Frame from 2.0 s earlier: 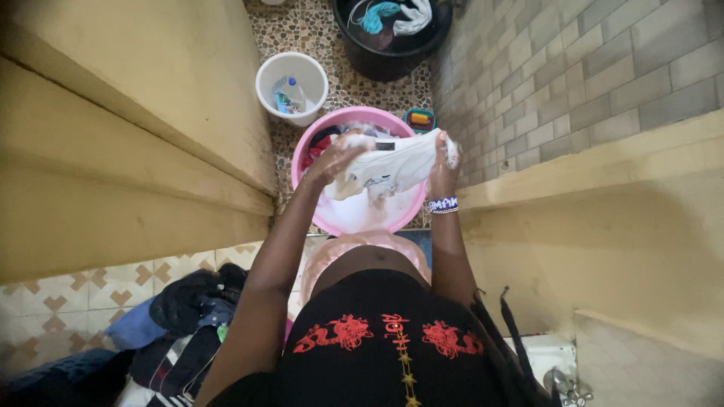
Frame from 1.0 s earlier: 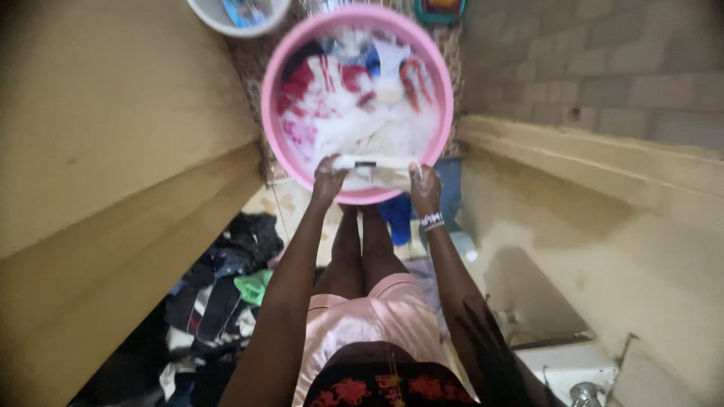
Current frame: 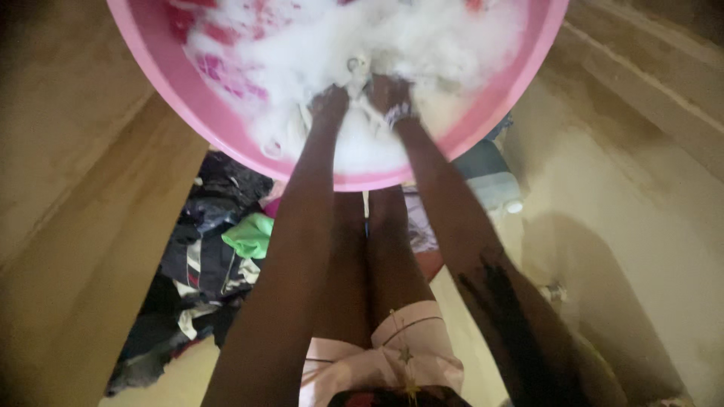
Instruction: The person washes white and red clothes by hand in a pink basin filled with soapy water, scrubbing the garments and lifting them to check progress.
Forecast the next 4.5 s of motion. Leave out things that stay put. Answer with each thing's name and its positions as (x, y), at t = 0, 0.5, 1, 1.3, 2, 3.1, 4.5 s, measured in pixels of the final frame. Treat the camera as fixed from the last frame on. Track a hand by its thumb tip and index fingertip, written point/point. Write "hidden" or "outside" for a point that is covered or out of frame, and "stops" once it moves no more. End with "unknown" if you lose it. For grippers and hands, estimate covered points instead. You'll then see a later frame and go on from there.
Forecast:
white printed shirt: (360, 90) (378, 84) (361, 67) (365, 60) (373, 76) (353, 70) (352, 67)
left hand: (344, 91)/(341, 89) (312, 70)/(299, 57) (332, 44)/(327, 34) (335, 51)/(319, 30) (364, 85)/(369, 98) (342, 45)/(339, 38) (357, 76)/(363, 85)
right hand: (370, 73)/(386, 55) (436, 119)/(435, 105) (377, 62)/(384, 52) (390, 56)/(397, 36) (378, 78)/(399, 70) (361, 76)/(359, 58) (361, 60)/(370, 54)

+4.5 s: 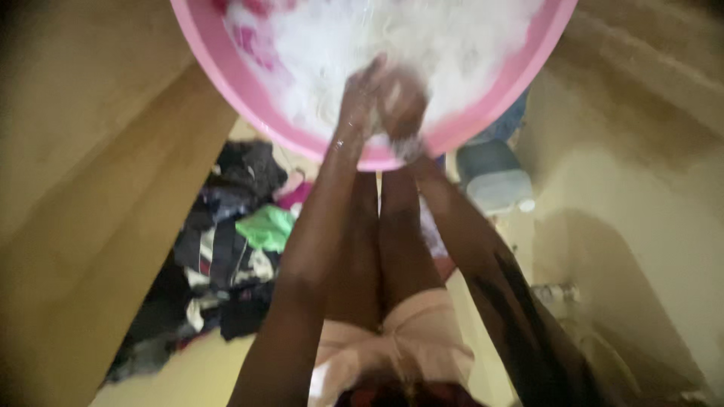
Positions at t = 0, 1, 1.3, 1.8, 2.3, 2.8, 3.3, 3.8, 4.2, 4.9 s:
white printed shirt: (379, 62) (392, 59) (383, 82) (379, 83) (380, 66) (364, 93) (319, 113) (322, 117) (341, 81) (334, 120)
left hand: (383, 71)/(388, 82) (366, 38)/(350, 24) (378, 73)/(379, 63) (361, 100)/(353, 79) (349, 88)/(349, 71) (325, 154)/(311, 129) (334, 204)/(320, 155) (288, 158)/(333, 106) (385, 143)/(373, 116) (338, 115)/(357, 102)
right hand: (388, 55)/(397, 50) (403, 44)/(407, 30) (389, 68)/(396, 61) (393, 100)/(400, 77) (409, 82)/(412, 67) (413, 160)/(430, 141) (349, 166)/(330, 141) (306, 197)/(310, 188) (355, 98)/(395, 56) (312, 195)/(327, 172)

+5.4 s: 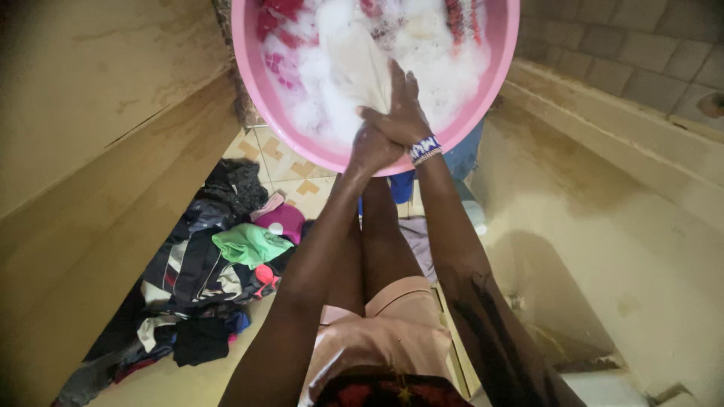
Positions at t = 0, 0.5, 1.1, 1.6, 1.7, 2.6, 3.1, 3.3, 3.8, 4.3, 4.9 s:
white printed shirt: (362, 70) (380, 107) outside (477, 83) (463, 88) (444, 154) (465, 164) (426, 131) (398, 147) (392, 151) (377, 155)
left hand: (405, 132)/(399, 123) (351, 88)/(379, 93) outside outside outside (440, 85)/(477, 80) (477, 65)/(473, 44) (452, 100)/(454, 66) (374, 110)/(407, 112) (387, 110)/(409, 111) (402, 155)/(400, 147)
right hand: (372, 103)/(397, 63) (385, 171)/(377, 129) (435, 146)/(490, 58) (464, 179)/(486, 113) (454, 197)/(463, 148) (507, 109)/(507, 58) (491, 256)/(583, 123) (430, 182)/(478, 92) (397, 178)/(395, 152) (396, 154)/(416, 139) (395, 131)/(393, 109)

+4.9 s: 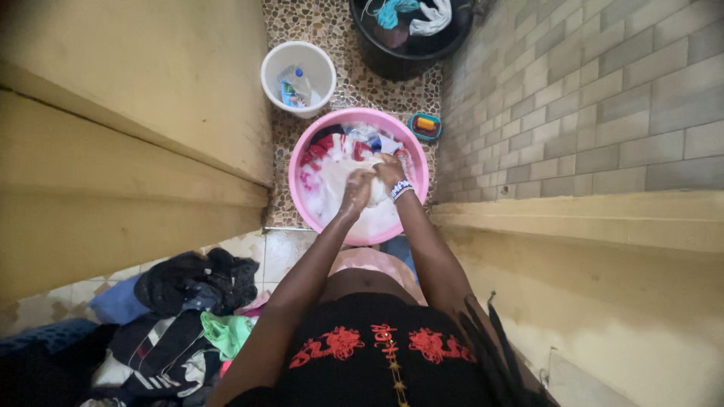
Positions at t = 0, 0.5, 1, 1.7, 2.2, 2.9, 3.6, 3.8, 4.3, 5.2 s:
white printed shirt: (360, 181) (366, 182) (384, 176) (372, 149) (378, 151) (383, 160) (393, 159) (394, 158) (397, 142) (413, 163)
left hand: (375, 174)/(374, 177) (361, 147)/(382, 157) (384, 149)/(384, 151) (362, 141)/(378, 142) (373, 143)/(383, 136) (385, 125)/(395, 121) (391, 113)/(394, 107) (383, 115)/(386, 110) (376, 119)/(369, 94) (391, 123)/(388, 112)
right hand: (371, 166)/(371, 156) (354, 206)/(355, 186) (395, 140)/(392, 154) (362, 202)/(357, 169) (401, 150)/(401, 145) (382, 166)/(394, 142) (410, 129)/(418, 119) (421, 133)/(426, 123) (439, 130)/(435, 125) (441, 146)/(452, 124)

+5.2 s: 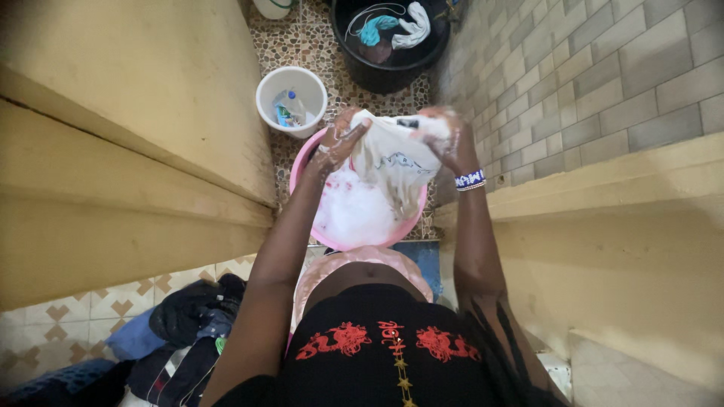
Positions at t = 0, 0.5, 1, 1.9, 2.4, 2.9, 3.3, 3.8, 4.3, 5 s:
white printed shirt: (396, 158) (386, 149) (364, 171) (370, 152) (375, 165) (384, 161) (383, 160) (364, 178) (380, 173) (380, 167)
left hand: (369, 122)/(366, 113) (365, 106)/(365, 106) (365, 111)/(370, 117) (330, 98)/(339, 110) (320, 95)/(335, 107) (358, 143)/(357, 136) (373, 124)/(374, 125) (375, 127)/(381, 128) (375, 144)/(378, 135) (341, 101)/(344, 122)
right hand: (421, 137)/(428, 115) (427, 130)/(419, 106) (349, 137)/(359, 134) (400, 123)/(406, 118) (416, 150)/(426, 138) (441, 118)/(428, 109) (399, 124)/(404, 120) (369, 132)/(371, 129) (408, 110)/(402, 110) (440, 120)/(430, 118)

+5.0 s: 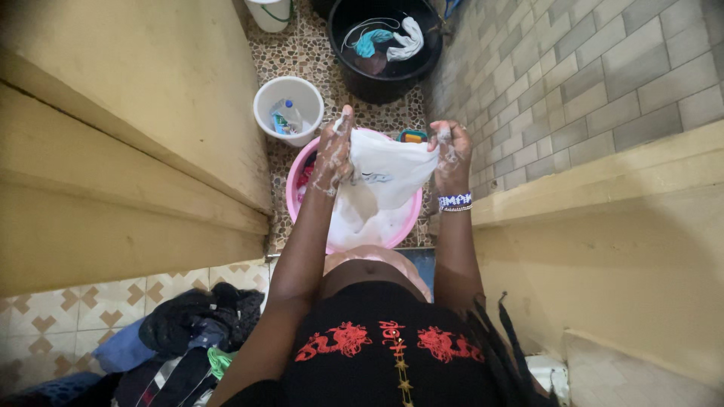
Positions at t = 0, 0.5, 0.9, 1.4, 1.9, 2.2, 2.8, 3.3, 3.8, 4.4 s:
white printed shirt: (385, 173) (377, 172) (380, 177) (372, 175) (381, 171) (379, 178) (372, 175) (370, 171) (371, 181) (365, 195)
left hand: (348, 109)/(350, 129) (351, 104)/(354, 124) (365, 106)/(367, 127) (378, 124)/(390, 122) (357, 124)/(367, 134) (339, 120)/(348, 124) (350, 118)/(349, 129) (348, 144)/(337, 134) (353, 166)/(355, 156) (360, 186)/(373, 187)
right hand: (443, 128)/(434, 126) (393, 165)/(410, 157) (409, 127)/(407, 124) (374, 136)/(380, 124) (430, 98)/(420, 124) (427, 106)/(425, 131) (405, 145)/(417, 136) (411, 141)/(425, 139) (365, 172)/(364, 161) (354, 212)/(358, 202)

